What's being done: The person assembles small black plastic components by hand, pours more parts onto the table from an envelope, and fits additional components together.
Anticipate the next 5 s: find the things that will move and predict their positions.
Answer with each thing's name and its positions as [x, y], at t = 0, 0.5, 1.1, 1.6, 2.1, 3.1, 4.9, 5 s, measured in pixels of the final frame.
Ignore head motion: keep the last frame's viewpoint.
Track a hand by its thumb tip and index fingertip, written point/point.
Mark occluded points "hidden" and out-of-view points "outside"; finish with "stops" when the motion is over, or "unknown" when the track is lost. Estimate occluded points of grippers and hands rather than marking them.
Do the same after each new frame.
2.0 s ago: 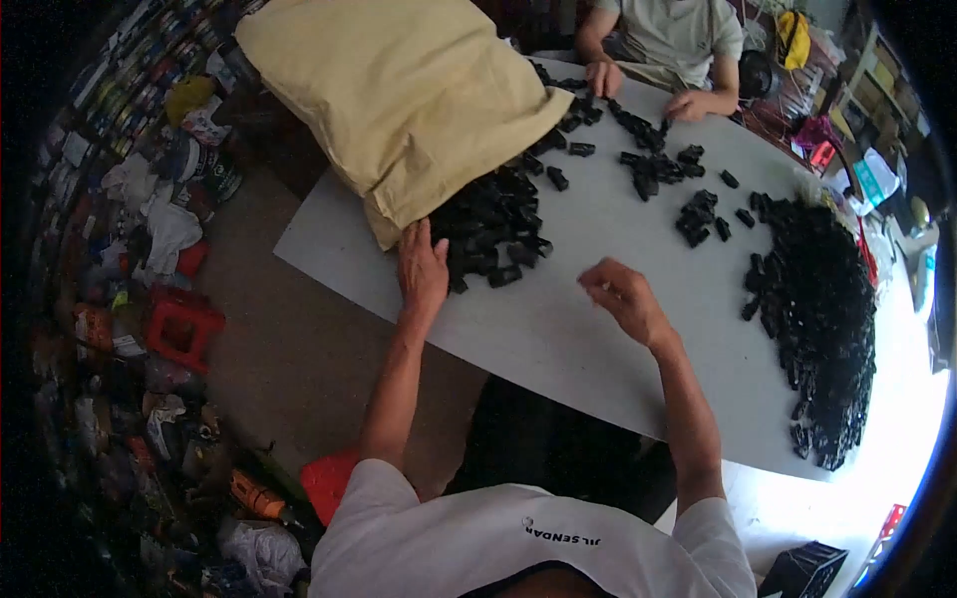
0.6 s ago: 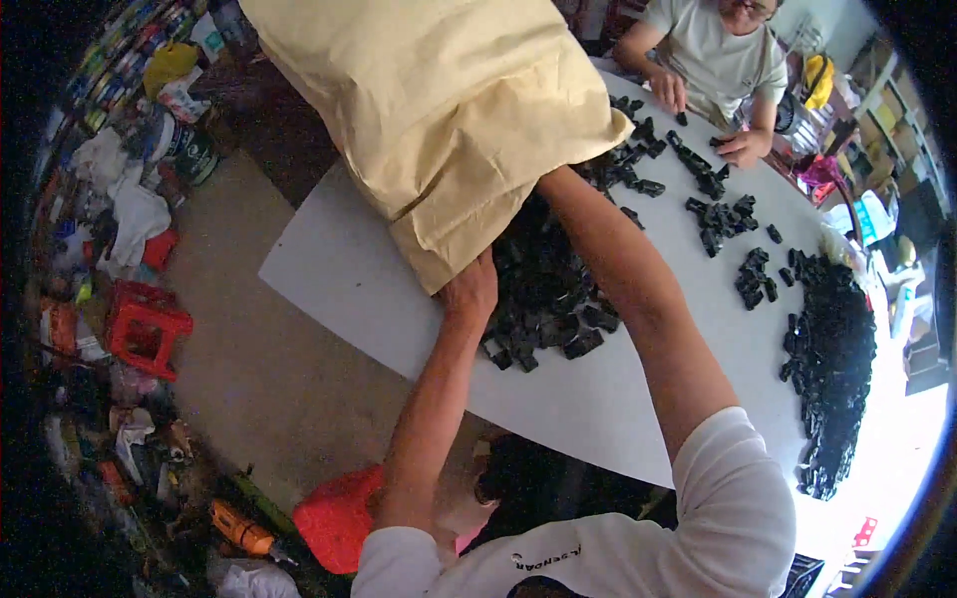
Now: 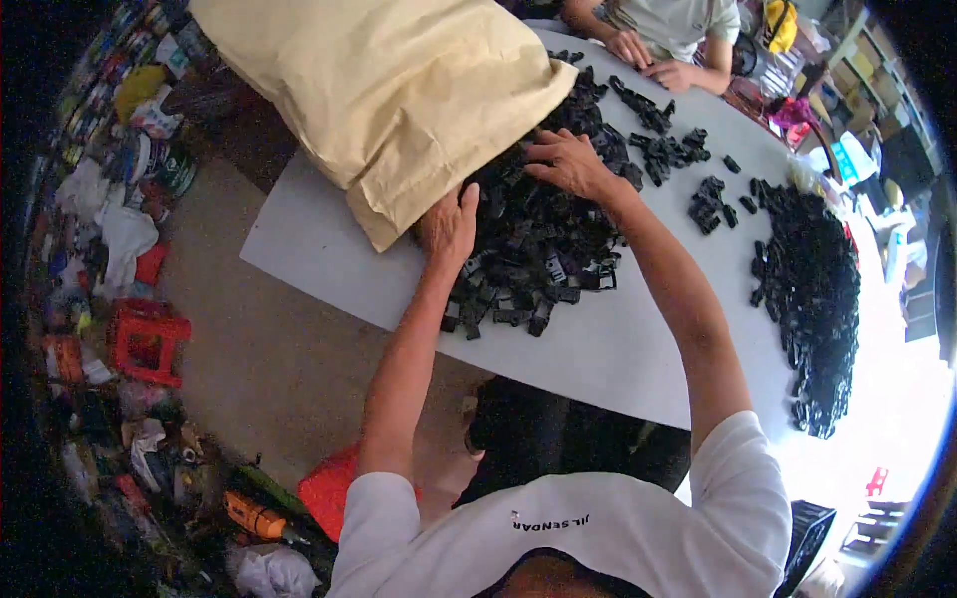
heap of black plastic housings: [531, 239] [548, 246] [548, 239] [576, 240] [565, 239] stops
large heap of black plastic levers: [810, 292] [810, 292] [810, 292] [809, 296] [802, 297] [787, 299] [769, 288] [770, 286]
left hand: [471, 186]/[454, 167] [507, 193]/[510, 169] [583, 281]/[591, 234] [698, 348]/[725, 307] [779, 330]/[805, 309] [739, 310]/[753, 288] [694, 205]/[692, 179] [693, 207]/[691, 182]
right hand: [530, 172]/[532, 160] [601, 190]/[592, 159] [651, 242]/[648, 213] [849, 319]/[862, 310] [844, 382]/[846, 374] [805, 327]/[813, 329] [816, 367]/[826, 361] [811, 359]/[821, 353]

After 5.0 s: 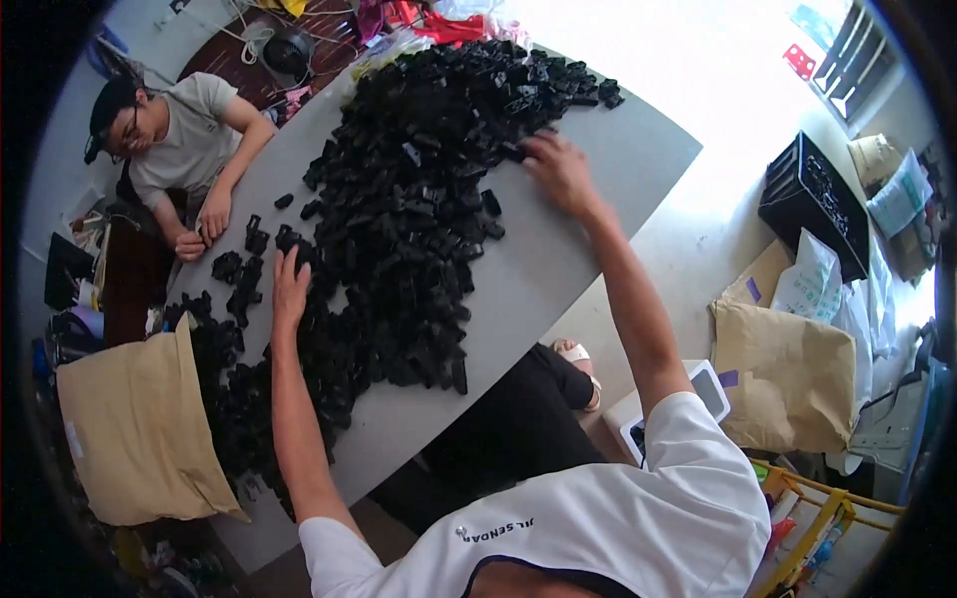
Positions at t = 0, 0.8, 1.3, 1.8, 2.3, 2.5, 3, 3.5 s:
large heap of black plastic levers: [416, 197] [424, 185] [421, 203] [446, 193] [435, 208] [418, 230] [427, 225] [427, 225]
left hand: [306, 263]/[293, 246] [320, 288]/[307, 274] [336, 288]/[324, 272] [360, 293]/[348, 273] [359, 303]/[347, 282] [338, 318]/[324, 292] [383, 448]/[367, 431] [380, 449]/[365, 454]
right hand: [542, 158]/[546, 135] [566, 97]/[563, 82] [552, 129]/[556, 106] [567, 141]/[562, 121] [467, 346]/[446, 327] [430, 400]/[406, 386] [422, 401]/[395, 394] [412, 394]/[394, 393]

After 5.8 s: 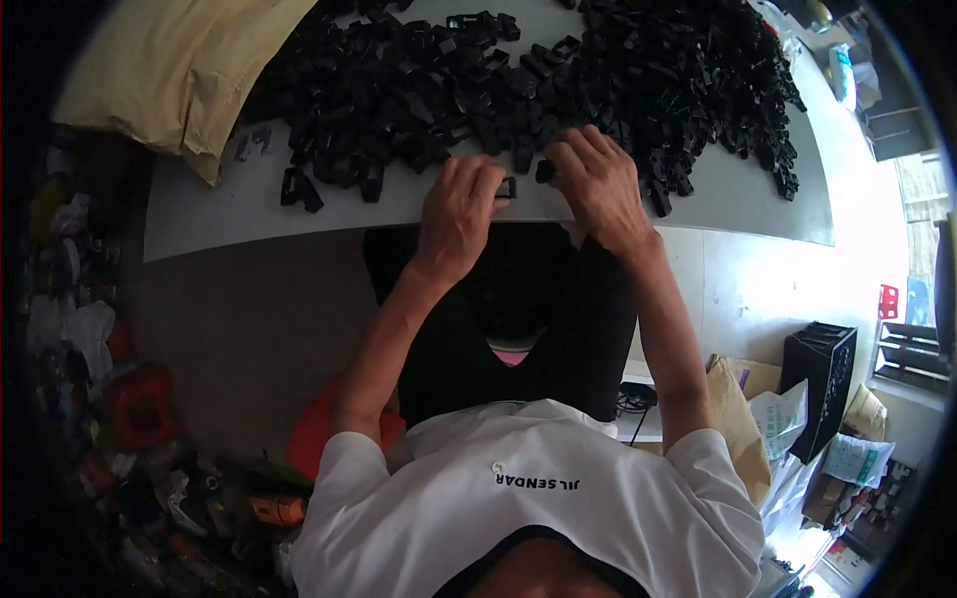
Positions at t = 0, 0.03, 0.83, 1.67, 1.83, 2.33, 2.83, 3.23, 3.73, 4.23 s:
black plastic housing: [504, 187] [503, 187] [516, 230] hidden hidden hidden hidden hidden hidden hidden
black plastic lever: [546, 170] [547, 169] [546, 233] hidden hidden hidden hidden hidden hidden hidden
black plastic housing: hidden hidden hidden hidden [491, 134] [521, 137] [527, 216] [525, 232] [512, 240] [510, 249]
black plastic lever: [522, 157] [522, 157] [522, 157] [522, 157] [522, 161] [561, 171] [556, 221] [558, 237] [543, 241] [538, 249]
left hand: [497, 195]/[503, 177] [500, 194]/[503, 179] [537, 229]/[543, 216] [480, 165]/[493, 134] [485, 149]/[498, 126] [525, 145]/[527, 115] [543, 235]/[550, 196] [543, 238]/[548, 213] [533, 249]/[536, 224] [532, 267]/[529, 229]
right hand: [562, 172]/[554, 153] [560, 169]/[553, 150] [544, 242]/[543, 225] [547, 188]/[535, 171] [540, 171]/[525, 151] [567, 188]/[564, 161] [553, 232]/[568, 212] [549, 249]/[561, 227] [537, 258]/[547, 239] [531, 263]/[544, 236]

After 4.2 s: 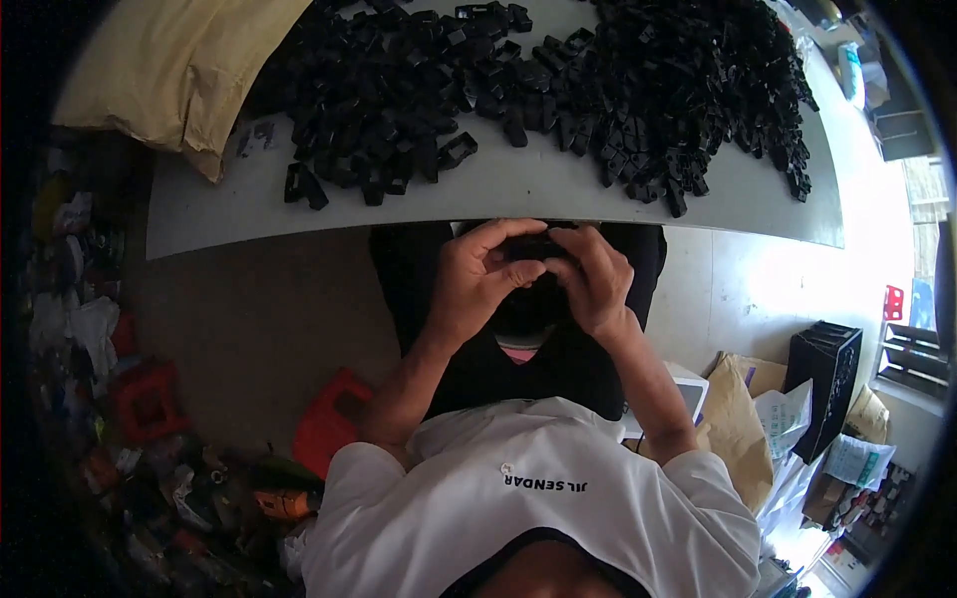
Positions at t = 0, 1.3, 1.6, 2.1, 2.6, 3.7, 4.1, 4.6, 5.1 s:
black plastic housing: [458, 148] [458, 148] [468, 143] [498, 153] [503, 151] [478, 251] [508, 266] [512, 281] hidden
black plastic housing: hidden hidden hidden [430, 160] [430, 160] [430, 160] [430, 160] [430, 160] [470, 144]
left hand: [544, 268]/[541, 228] [499, 221]/[488, 182] [471, 161]/[470, 135] [510, 170]/[507, 148] [513, 159]/[508, 146] [490, 266]/[478, 236] [522, 283]/[528, 254] [529, 281]/[528, 247] [472, 189]/[485, 166]
right hand: [543, 262]/[556, 235] [537, 253]/[545, 226] [512, 135]/[528, 128] [549, 154]/[546, 143] [615, 272]/[613, 264] [552, 276]/[560, 265] [539, 279]/[539, 260] [535, 293]/[538, 285] [567, 160]/[543, 139]

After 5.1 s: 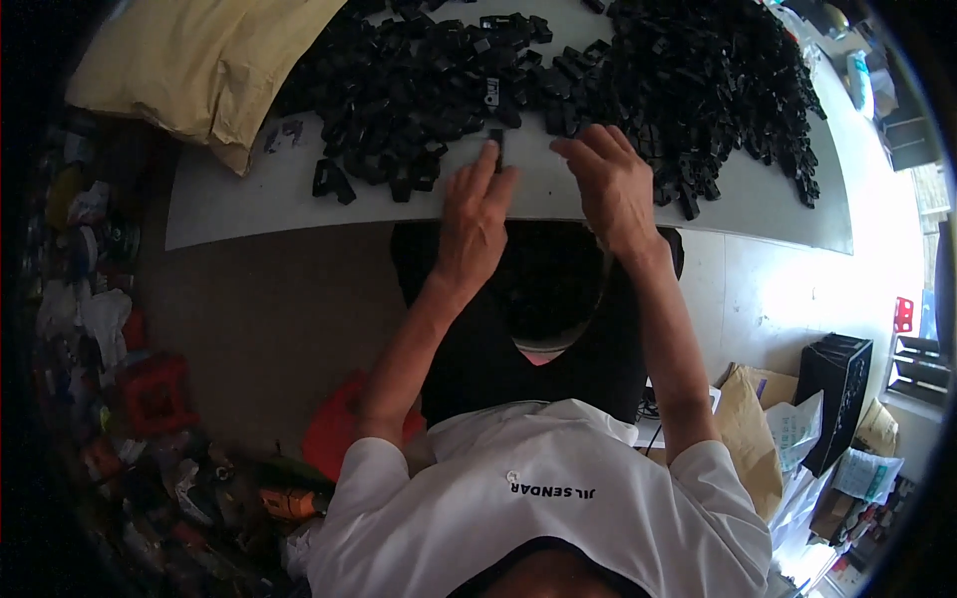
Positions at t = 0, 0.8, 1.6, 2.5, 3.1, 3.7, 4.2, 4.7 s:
black plastic housing: [495, 147] [515, 184] [510, 180] [521, 220] hidden hidden hidden hidden
black plastic lever: hidden hidden [546, 135] [549, 230] hidden hidden hidden hidden
black plastic housing: hidden hidden [424, 174] [424, 174] [422, 171] [504, 190] [497, 194] [520, 200]
black plastic lever: hidden hidden hidden [564, 164] [562, 163] [528, 178] [532, 191] [539, 189]
left hand: [495, 190]/[508, 169] [521, 202]/[514, 169] [521, 195]/[517, 169] [530, 220]/[534, 206] [445, 192]/[434, 168] [509, 206]/[497, 170] [487, 172]/[509, 156] [513, 181]/[528, 167]
right hand: [585, 165]/[563, 144] [545, 173]/[540, 158] [546, 156]/[542, 130] [540, 238]/[539, 220] [561, 182]/[569, 163] [544, 200]/[536, 167] [544, 219]/[541, 188] [544, 216]/[550, 177]

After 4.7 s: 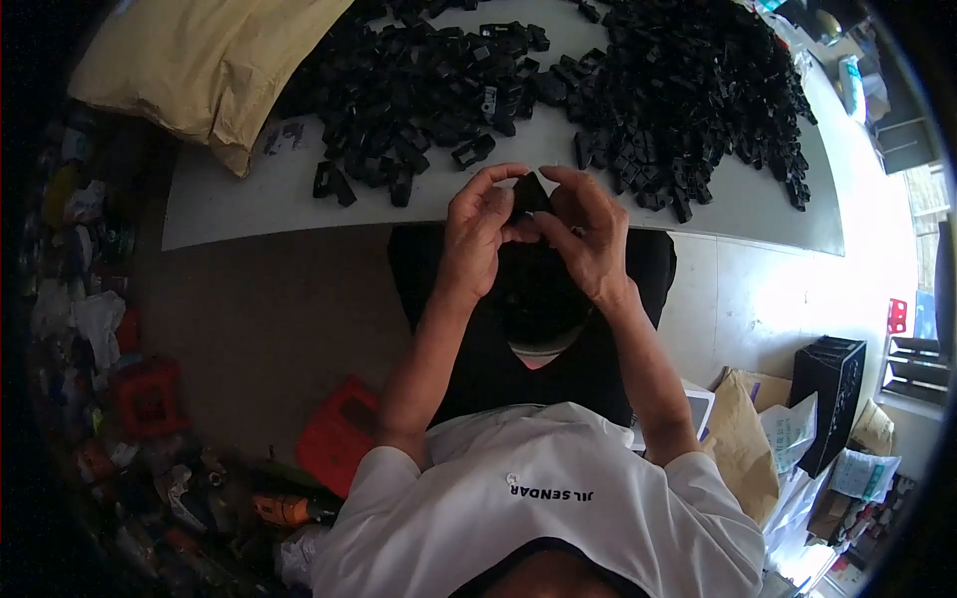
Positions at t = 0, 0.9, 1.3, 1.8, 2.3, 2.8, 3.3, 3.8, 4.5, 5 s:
black plastic housing: [519, 203] [525, 209] [524, 214] [521, 221] [524, 243] hidden hidden hidden hidden hidden
black plastic lever: [537, 193] [555, 221] [552, 221] [544, 225] [546, 241] hidden hidden hidden hidden hidden
black plastic housing: [474, 151] [474, 151] [474, 151] [474, 151] [474, 151] [478, 148] [504, 170] [503, 176] [508, 217] [513, 238]
black plastic lever: [583, 149] [583, 149] [583, 149] [583, 149] [583, 149] [584, 142] [568, 142] [532, 161] [539, 219] [537, 237]
left hand: [511, 186]/[525, 172] [523, 221]/[530, 194] [524, 227]/[533, 202] [526, 220]/[527, 203] [524, 239]/[527, 228] [483, 175]/[465, 144] [498, 189]/[489, 164] [504, 194]/[504, 168] [526, 220]/[527, 205] [521, 240]/[526, 233]
right hand: [541, 220]/[547, 181] [554, 234]/[552, 205] [557, 234]/[552, 203] [543, 238]/[543, 215] [539, 255]/[547, 245] [573, 165]/[585, 148] [577, 161]/[576, 139] [550, 174]/[553, 152] [531, 231]/[540, 213] [527, 251]/[527, 231]

